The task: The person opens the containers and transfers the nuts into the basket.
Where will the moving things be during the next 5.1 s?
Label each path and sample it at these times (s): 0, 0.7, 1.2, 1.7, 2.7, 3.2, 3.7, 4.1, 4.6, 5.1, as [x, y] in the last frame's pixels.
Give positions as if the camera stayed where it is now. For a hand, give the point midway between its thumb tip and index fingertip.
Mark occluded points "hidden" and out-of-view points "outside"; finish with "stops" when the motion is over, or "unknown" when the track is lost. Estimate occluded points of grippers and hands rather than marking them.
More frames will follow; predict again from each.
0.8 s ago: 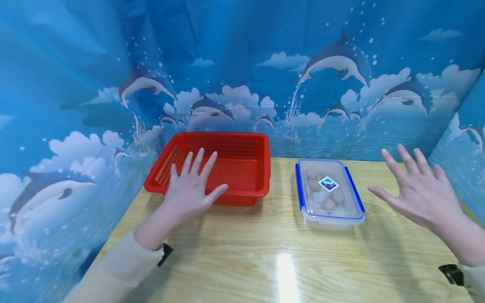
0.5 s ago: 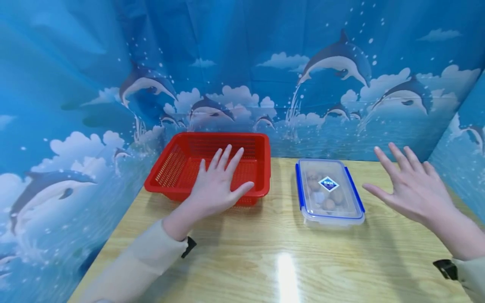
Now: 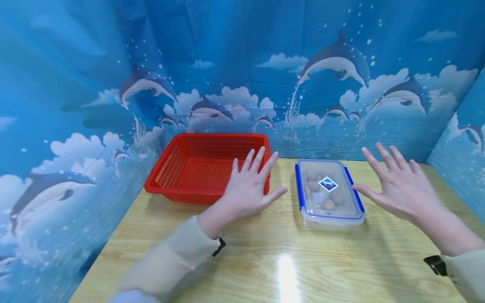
left hand: [281, 171] [312, 178] [310, 175] [305, 179] [308, 184] stops

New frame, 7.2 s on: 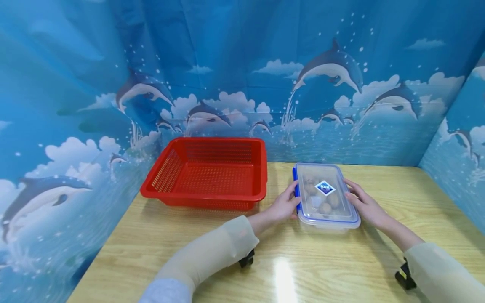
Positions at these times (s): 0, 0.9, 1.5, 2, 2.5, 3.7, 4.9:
left hand: [299, 187] [298, 187] [298, 187] [299, 180] [297, 180] [292, 186] [290, 183]

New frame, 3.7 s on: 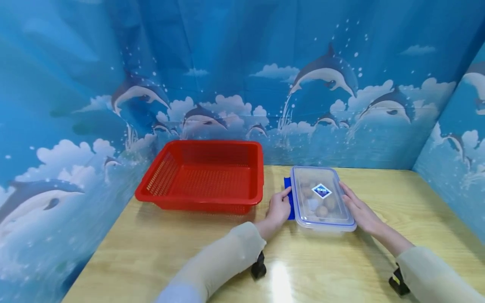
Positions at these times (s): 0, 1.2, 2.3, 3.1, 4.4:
clear plastic lid with blue rim: [322, 196] [322, 195] [322, 196] [323, 195] [327, 188]
left hand: [289, 189] [287, 186] [297, 186] [296, 187] [300, 181]
right hand: [343, 187] [343, 187] [344, 190] [343, 191] [353, 183]

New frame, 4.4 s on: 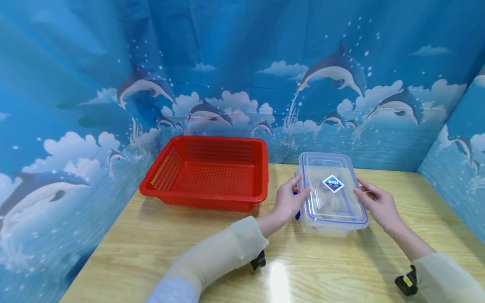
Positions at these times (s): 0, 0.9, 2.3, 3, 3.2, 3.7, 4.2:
clear plastic lid with blue rim: [333, 188] [341, 182] [349, 177] [362, 170] [362, 163] [370, 163] [369, 175]
left hand: [305, 181] [310, 179] [315, 174] [317, 166] [319, 165] [333, 164] [337, 171]
right hand: [358, 183] [364, 177] [378, 180] [386, 174] [391, 169] [407, 160] [402, 170]

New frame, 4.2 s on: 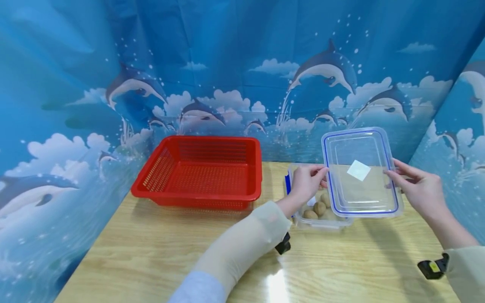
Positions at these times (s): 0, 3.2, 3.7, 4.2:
clear plastic lid with blue rim: [361, 172] [389, 216] stops
right hand: [392, 165] [412, 212] [413, 209] [401, 187]

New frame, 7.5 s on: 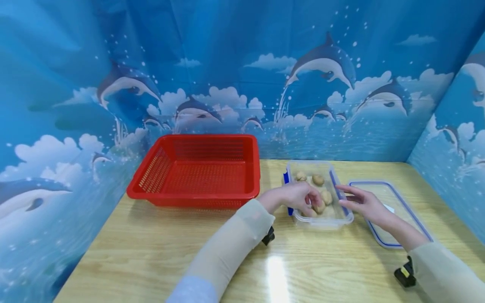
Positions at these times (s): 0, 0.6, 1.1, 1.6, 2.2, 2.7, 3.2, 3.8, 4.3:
walnut: [310, 213] [309, 212] [310, 212] [317, 204] [313, 194] [275, 185] [229, 169] [197, 166] [188, 179]
left hand: [316, 212] [311, 213] [311, 213] [318, 205] [315, 196] [277, 188] [231, 171] [198, 167] [189, 177]

